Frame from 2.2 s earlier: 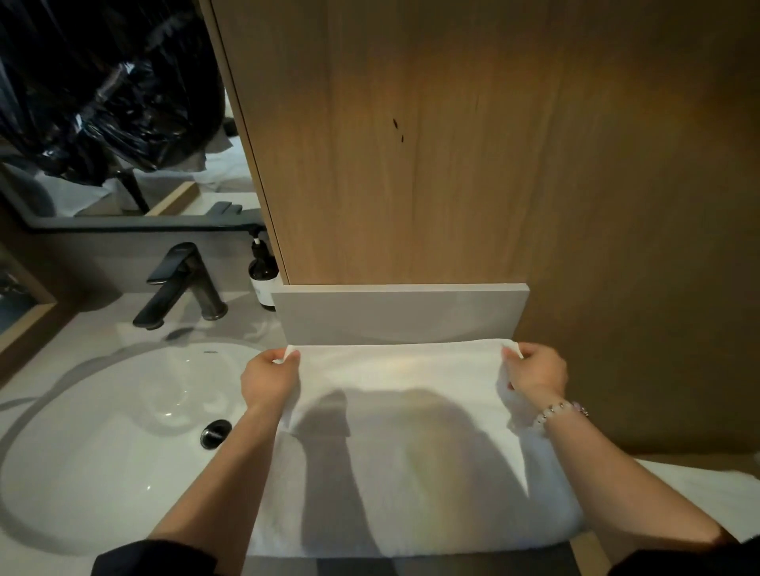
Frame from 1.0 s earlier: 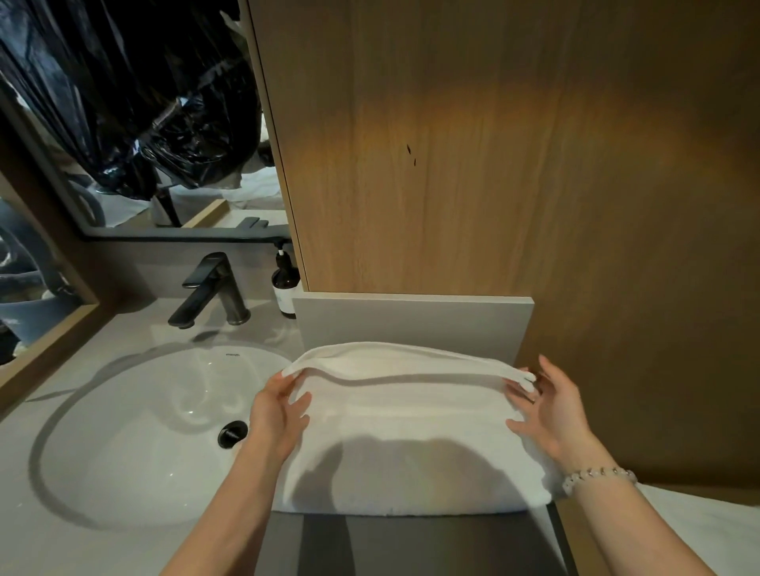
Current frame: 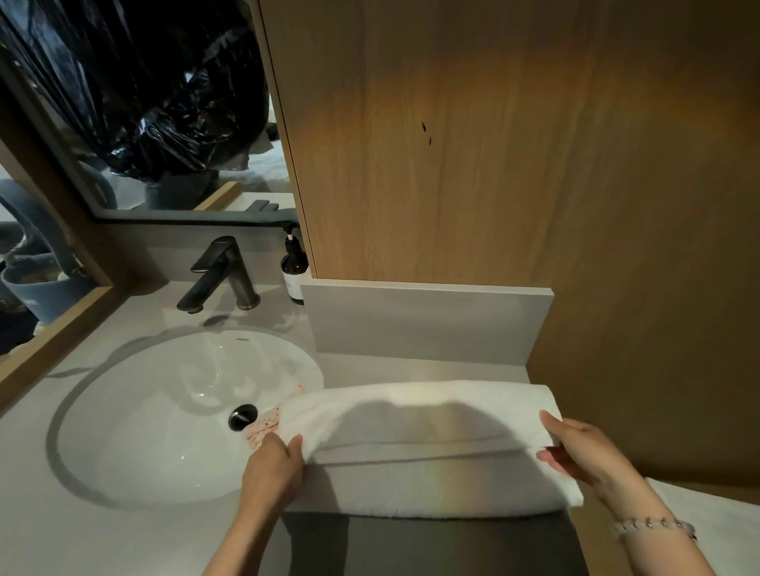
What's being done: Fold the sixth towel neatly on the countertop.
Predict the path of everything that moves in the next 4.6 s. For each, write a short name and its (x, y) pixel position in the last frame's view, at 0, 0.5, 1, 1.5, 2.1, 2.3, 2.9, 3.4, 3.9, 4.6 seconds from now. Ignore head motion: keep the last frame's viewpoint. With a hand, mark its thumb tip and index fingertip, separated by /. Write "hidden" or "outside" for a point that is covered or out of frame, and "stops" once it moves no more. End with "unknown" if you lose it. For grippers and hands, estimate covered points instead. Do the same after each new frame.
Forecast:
white towel: (425, 447) (419, 423) (420, 420) (432, 413) stops
left hand: (293, 432)/(280, 448) (289, 414)/(291, 430) (297, 414)/(285, 427) (308, 413)/(302, 429) (303, 406)/(294, 426) (302, 411)/(297, 432) (388, 364)/(377, 346) (426, 401)/(427, 363) (404, 400)/(377, 358) (375, 433)/(368, 438)
right hand: (535, 412)/(550, 431) (536, 423)/(548, 439) (539, 422)/(556, 443) (549, 429)/(549, 450) (549, 419)/(564, 447) (555, 424)/(566, 447) (470, 372)/(475, 345) (439, 390)/(434, 384) (491, 394)/(500, 362) (433, 370)/(427, 354)

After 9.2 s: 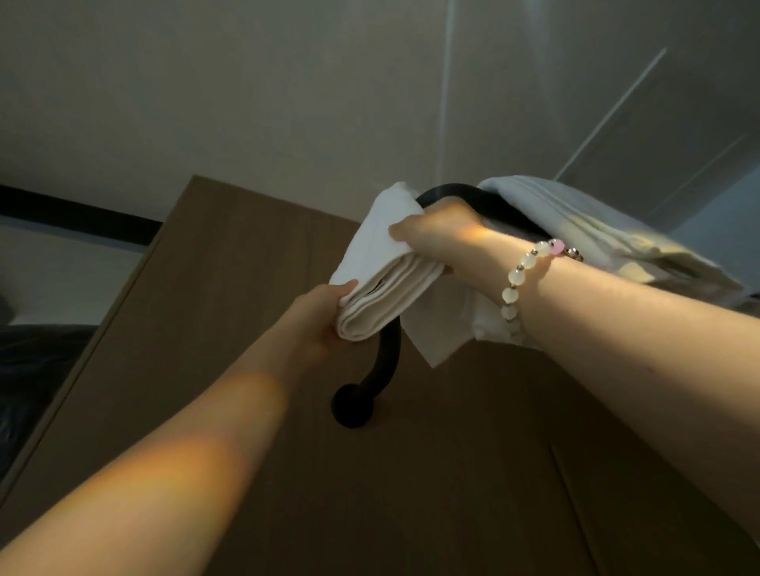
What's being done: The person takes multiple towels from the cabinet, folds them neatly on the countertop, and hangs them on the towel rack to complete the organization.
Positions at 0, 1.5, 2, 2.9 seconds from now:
white towel: (382, 261) (388, 287) (403, 274) (407, 271)
left hand: (358, 294)/(359, 301) (376, 316)/(370, 318) (396, 319)/(428, 354) (404, 320)/(421, 330)
right hand: (396, 229)/(402, 232) (390, 290)/(426, 277) (410, 274)/(444, 267) (421, 280)/(439, 286)

